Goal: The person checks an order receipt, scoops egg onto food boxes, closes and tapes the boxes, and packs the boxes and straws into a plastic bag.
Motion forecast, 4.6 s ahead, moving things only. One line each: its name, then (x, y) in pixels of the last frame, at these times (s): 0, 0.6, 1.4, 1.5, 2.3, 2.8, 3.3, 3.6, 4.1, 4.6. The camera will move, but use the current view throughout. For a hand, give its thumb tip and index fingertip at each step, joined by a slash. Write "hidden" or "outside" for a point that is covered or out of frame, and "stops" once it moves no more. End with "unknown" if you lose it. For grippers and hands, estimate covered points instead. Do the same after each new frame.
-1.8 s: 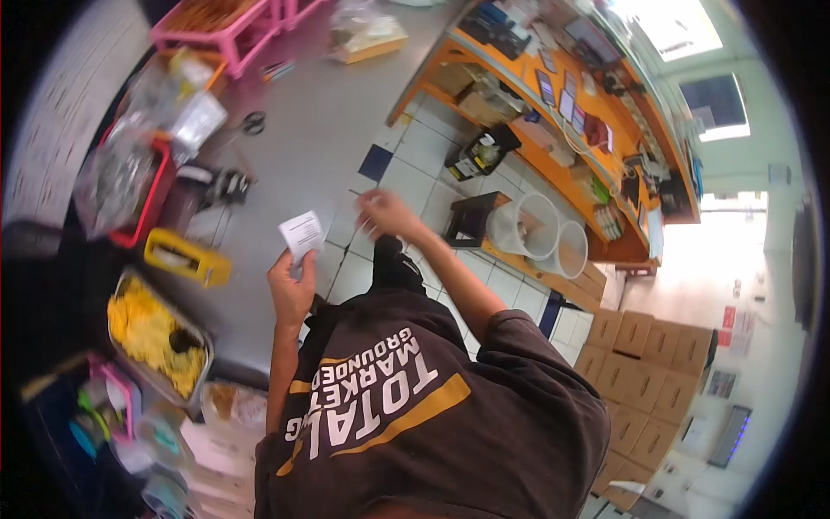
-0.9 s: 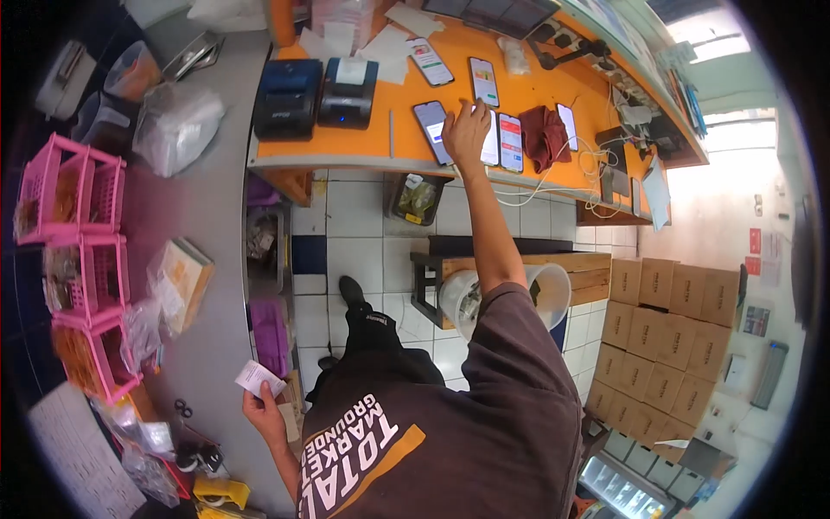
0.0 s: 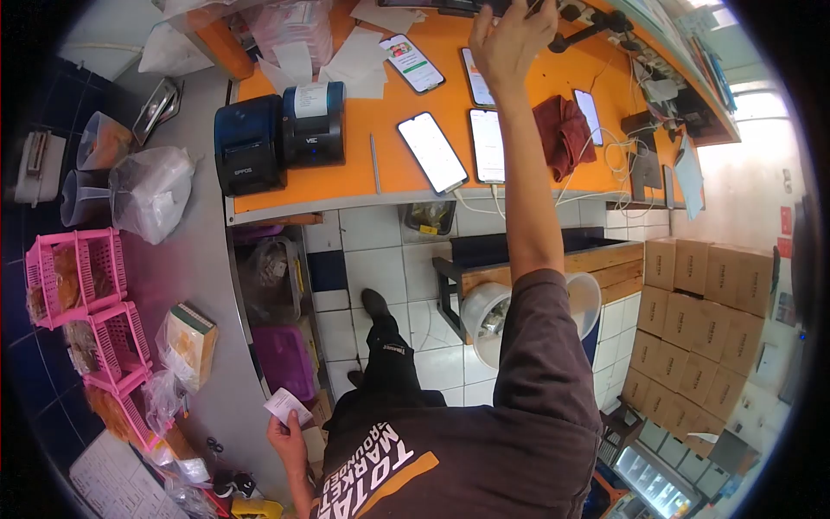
white paper order receipt: (287, 409) (320, 404) (286, 434) (281, 453) (272, 476) (265, 475) (278, 481) (280, 485) (272, 483) (272, 483)
lidded cup of green drink: hidden hidden outside outside outside outside outside outside outside (198, 460)
lidded cup of green drink: hidden hidden (287, 513) (287, 513) (287, 513) (287, 513) (287, 513) (287, 513) (286, 515) (172, 410)
left hand: (292, 411)/(291, 406) (323, 412)/(325, 402) (296, 464)/(302, 459) (291, 480)/(298, 474) (260, 488)/(256, 488) (232, 492)/(237, 503) (238, 492)/(240, 502) (241, 509)/(242, 516) outside (215, 456)/(197, 454)
right hand: (490, 5)/outside (320, 398)/(315, 389) (266, 421)/(265, 417) (254, 448)/(253, 443) (272, 485)/(261, 487) (270, 485)/(257, 486) (268, 489)/(260, 486) (270, 493)/(263, 490) outside (182, 420)/(157, 408)

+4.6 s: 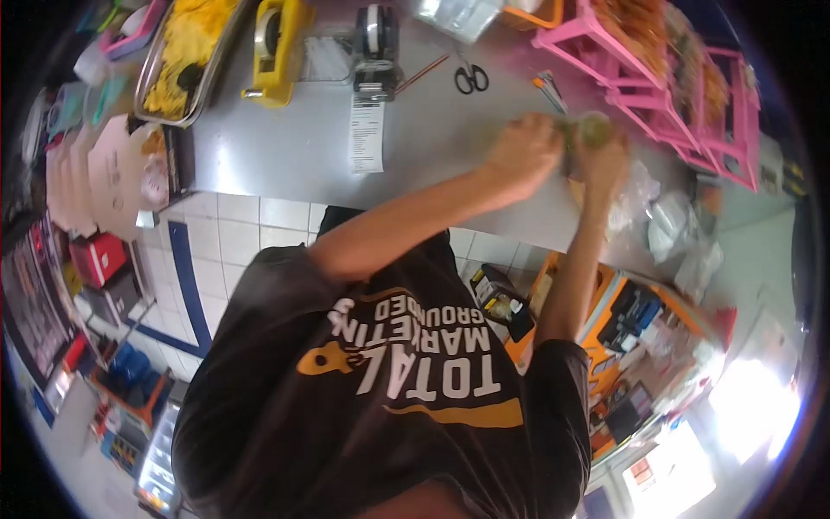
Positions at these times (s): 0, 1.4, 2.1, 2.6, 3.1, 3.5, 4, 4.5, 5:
black serving scoop: (191, 78) (183, 80) (158, 74) (145, 83) (135, 145) (183, 24) (192, 64) (187, 68) (168, 101)
left hand: (532, 162)/(552, 134) (158, 138)/(153, 126) (162, 128)/(153, 120) (152, 142)/(146, 127) (156, 190)/(163, 172) (161, 139)/(168, 131) (173, 119)/(182, 112) (171, 123)/(180, 119) (175, 133)/(183, 123)
right hand: (575, 129)/(613, 120) (181, 93)/(192, 70) (157, 83)/(167, 69) (145, 84)/(150, 90) (145, 152)/(134, 132) (184, 35)/(186, 13) (197, 78)/(197, 57) (192, 94)/(196, 61) (174, 132)/(178, 121)

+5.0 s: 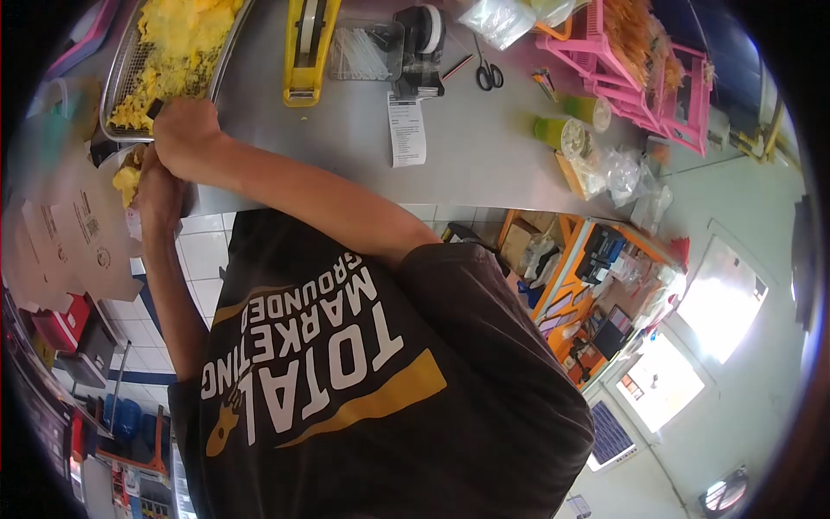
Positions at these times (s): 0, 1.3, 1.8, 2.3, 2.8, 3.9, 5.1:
black serving scoop: (157, 110) (71, 185) (67, 182) (132, 58) (160, 49) (58, 157) (152, 85)
cardboard box of chicken and rice: (127, 188) (137, 202) (137, 202) (137, 202) (137, 202) (123, 202) (134, 205)
left hand: (170, 150)/(178, 136) (66, 348)/(73, 330) (76, 301)/(78, 290) (94, 233)/(69, 226) (61, 293)/(54, 288) (94, 246)/(102, 221) outside
right hand: (173, 149)/(173, 135) (57, 201)/(51, 196) (51, 204)/(47, 191) (107, 95)/(114, 66) (132, 77)/(144, 47) (35, 186)/(41, 164) outside

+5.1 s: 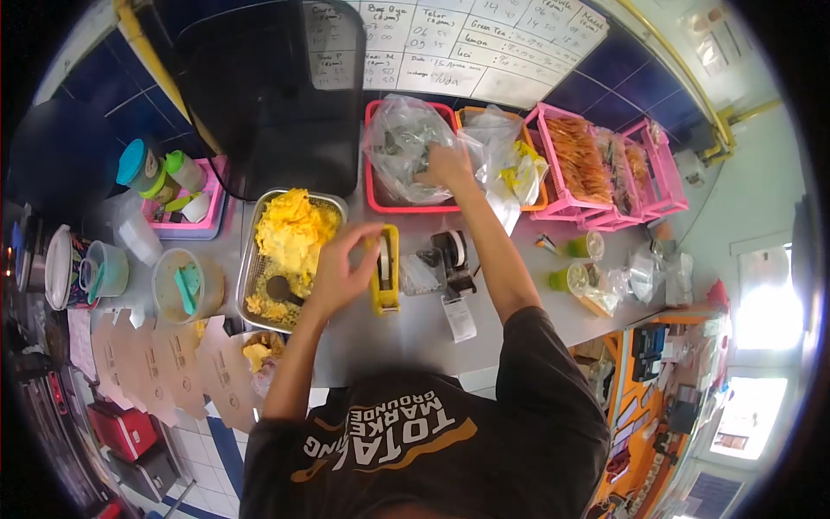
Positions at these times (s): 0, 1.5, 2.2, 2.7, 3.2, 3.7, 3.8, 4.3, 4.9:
small packet of green leaves: hidden (403, 90) (282, 333) (265, 409) (154, 430) hidden hidden hidden hidden
left hand: (377, 245)/(379, 230) (391, 97)/(398, 92) (262, 339)/(262, 323) (212, 395)/(207, 386) (160, 435)/(145, 424) (197, 396)/(188, 380) (199, 393)/(191, 382) (143, 413)/(138, 408) (592, 221)/(597, 213)
right hand: (421, 170)/(436, 161) (439, 109)/(433, 107) (288, 326)/(287, 318) (262, 412)/(263, 402) (153, 422)/(145, 413) (257, 380)/(255, 375) (300, 379)/(300, 376) (539, 288)/(537, 286) (640, 200)/(637, 197)

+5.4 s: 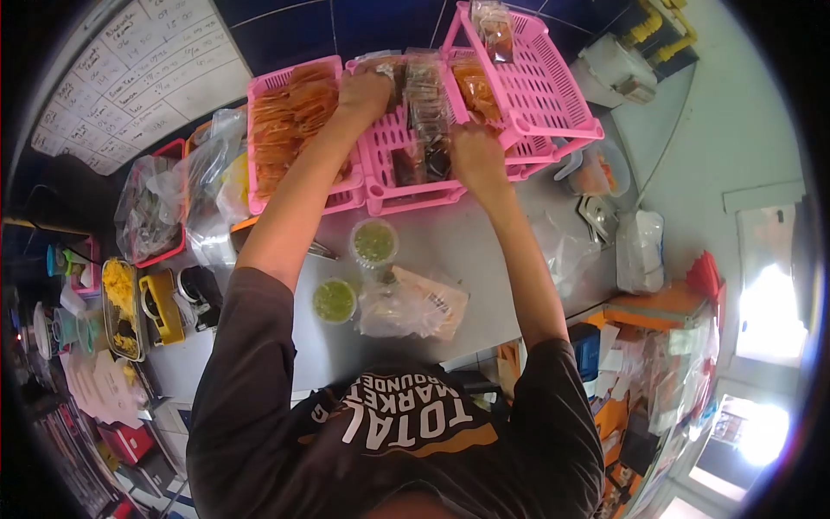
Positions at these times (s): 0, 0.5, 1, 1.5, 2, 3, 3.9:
dark sauce sachet: (405, 165) (408, 163) (393, 94) (382, 104) (412, 99) (133, 400) (125, 392)
orange sauce sachet: hidden hidden hidden (520, 147) hidden hidden (547, 169)
left hand: (377, 92)/(377, 86) (403, 136)/(405, 124) (380, 95)/(385, 90) (380, 95)/(378, 83) (410, 68)/(410, 61) (122, 400)/(118, 402) (119, 393)/(117, 391)
right hand: (453, 143)/(456, 134) (454, 149)/(457, 142) (487, 176)/(490, 174) (532, 158)/(533, 156) (486, 151)/(486, 126) (501, 140)/(498, 134) (550, 158)/(556, 157)

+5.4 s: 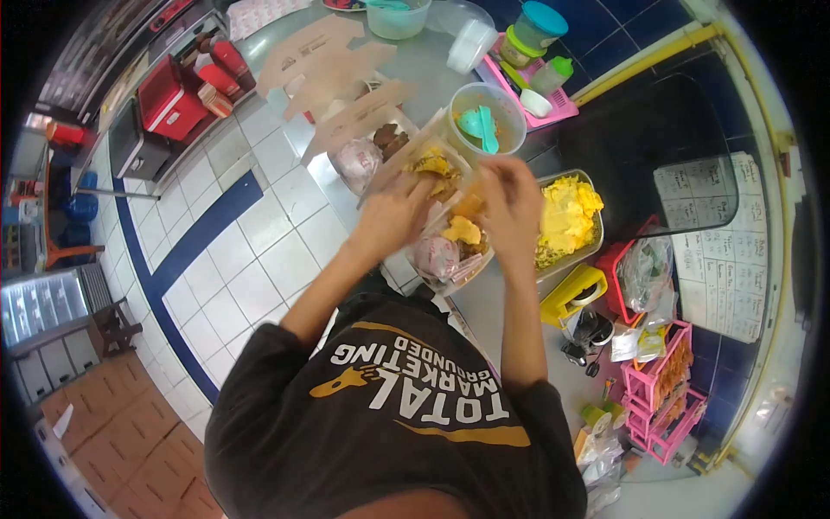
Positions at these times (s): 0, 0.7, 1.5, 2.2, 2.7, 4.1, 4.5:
white paper order receipt: hidden hidden (525, 372) (543, 362) (545, 366) (554, 371) (554, 371)
cardboard box of chicken and rice: (451, 247) (451, 247) (451, 247) (451, 247) (451, 247) (465, 305) (501, 312)
dark sauce sachet: (425, 179) (467, 173) hidden hidden hidden hidden hidden
left hand: (424, 201)/(430, 188) (431, 236)/(447, 229) (537, 375)/(540, 372) (555, 361)/(560, 351) (556, 363)/(561, 352) (443, 304)/(443, 294) (484, 327)/(488, 324)
right hand: (483, 171)/(485, 161) (526, 292)/(542, 294) (547, 385)/(553, 377) (580, 357)/(584, 367) (587, 360)/(589, 374) (497, 341)/(502, 344) (513, 347)/(510, 350)

